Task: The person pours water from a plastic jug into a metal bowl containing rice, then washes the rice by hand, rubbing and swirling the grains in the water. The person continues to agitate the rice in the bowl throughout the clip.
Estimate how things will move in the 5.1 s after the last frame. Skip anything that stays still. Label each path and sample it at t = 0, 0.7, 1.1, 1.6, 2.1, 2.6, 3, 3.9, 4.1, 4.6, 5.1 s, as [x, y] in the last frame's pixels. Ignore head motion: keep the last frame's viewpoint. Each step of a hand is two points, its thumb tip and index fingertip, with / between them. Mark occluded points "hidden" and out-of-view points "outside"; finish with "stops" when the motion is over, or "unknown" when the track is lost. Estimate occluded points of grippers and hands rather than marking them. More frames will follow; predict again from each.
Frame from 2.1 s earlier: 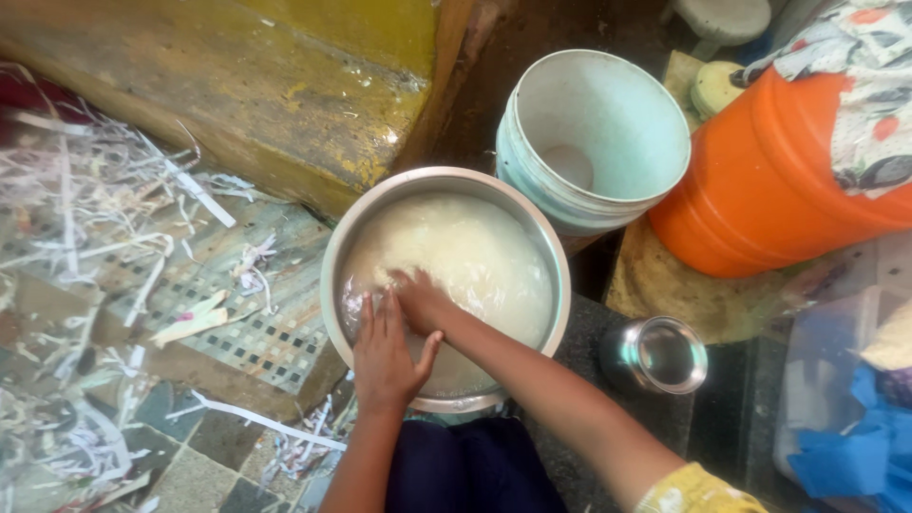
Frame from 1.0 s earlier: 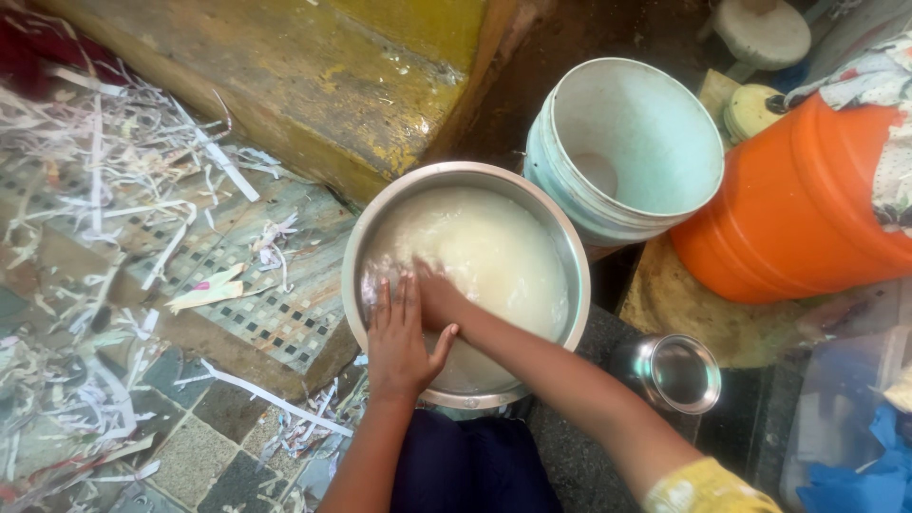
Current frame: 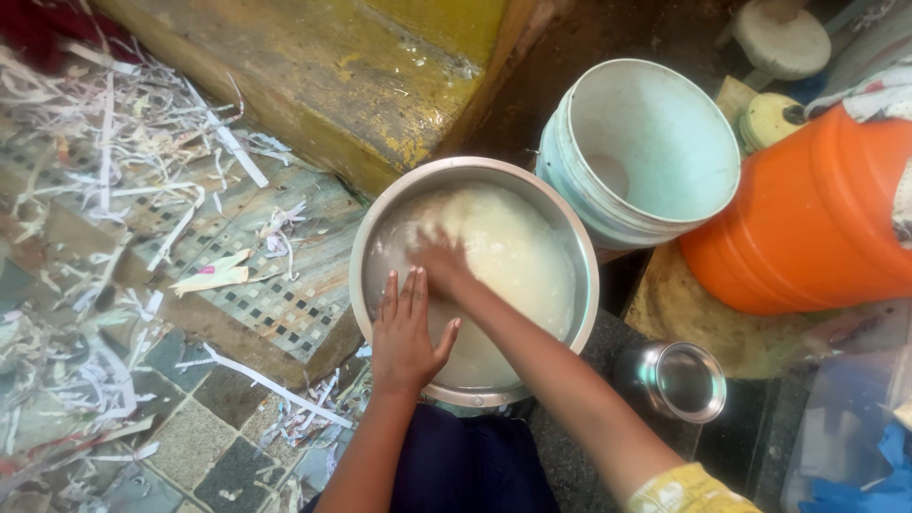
white rice: [482, 271] [463, 278] [475, 267] [465, 275] [468, 283] [472, 270] [464, 278] [465, 274] [460, 280] [476, 269] [465, 280]
right hand: [415, 278]/[409, 246] [490, 246]/[487, 220] [410, 294]/[403, 263] [518, 332]/[490, 306] [462, 263]/[444, 218] [486, 356]/[467, 306] [507, 258]/[503, 220] [523, 300]/[506, 283] [495, 247]/[497, 237] [455, 330]/[437, 307] [515, 271]/[505, 243]

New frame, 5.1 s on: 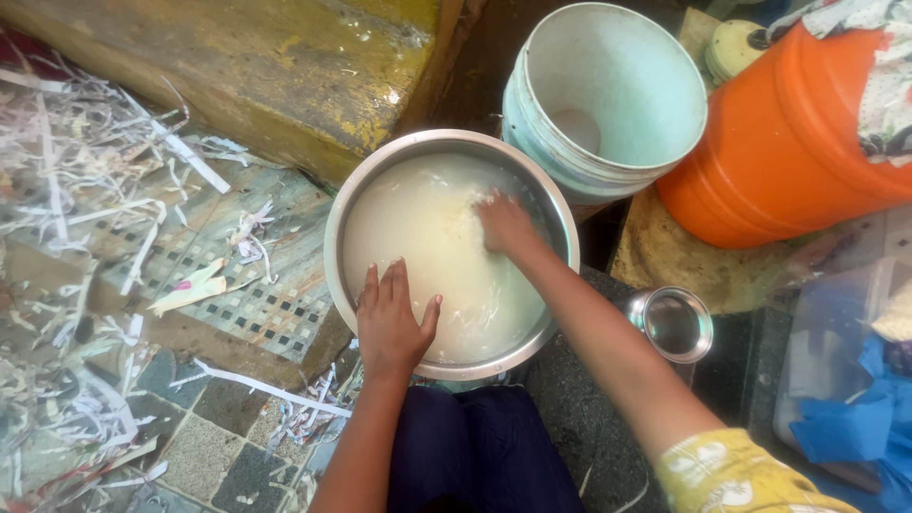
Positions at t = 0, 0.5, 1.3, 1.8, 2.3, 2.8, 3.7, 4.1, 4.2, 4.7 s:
right hand: [493, 236]/[479, 210] [442, 301]/[410, 271] [436, 237]/[419, 199] [502, 302]/[470, 269] [425, 223]/[415, 194] [500, 338]/[465, 292] [486, 310]/[449, 280] [490, 228]/[482, 187] [470, 233]/[464, 191] [506, 293]/[500, 259]

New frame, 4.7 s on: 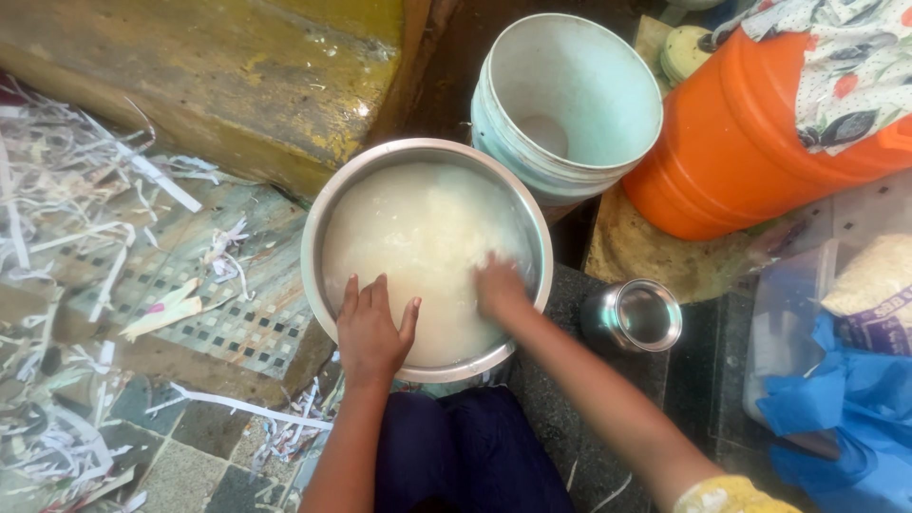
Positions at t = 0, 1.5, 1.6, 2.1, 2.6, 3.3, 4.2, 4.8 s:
right hand: [486, 296]/[479, 263] [455, 257]/[448, 225] [451, 266]/[442, 232] [471, 276]/[470, 239] [442, 314]/[410, 272] [444, 256]/[435, 212] [448, 239]/[439, 201] [490, 291]/[475, 263]

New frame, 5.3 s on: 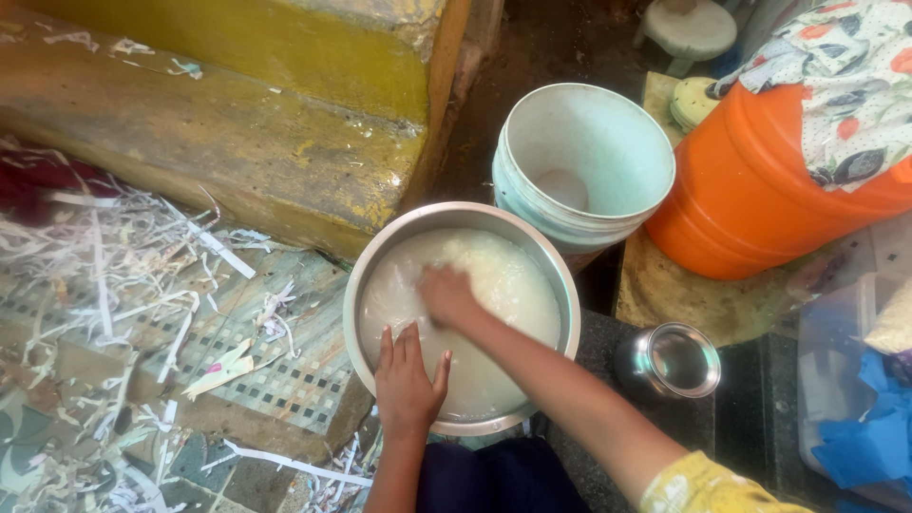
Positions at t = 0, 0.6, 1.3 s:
right hand: [434, 306]/[421, 286] [504, 314]/[479, 270] [512, 343]/[483, 303]

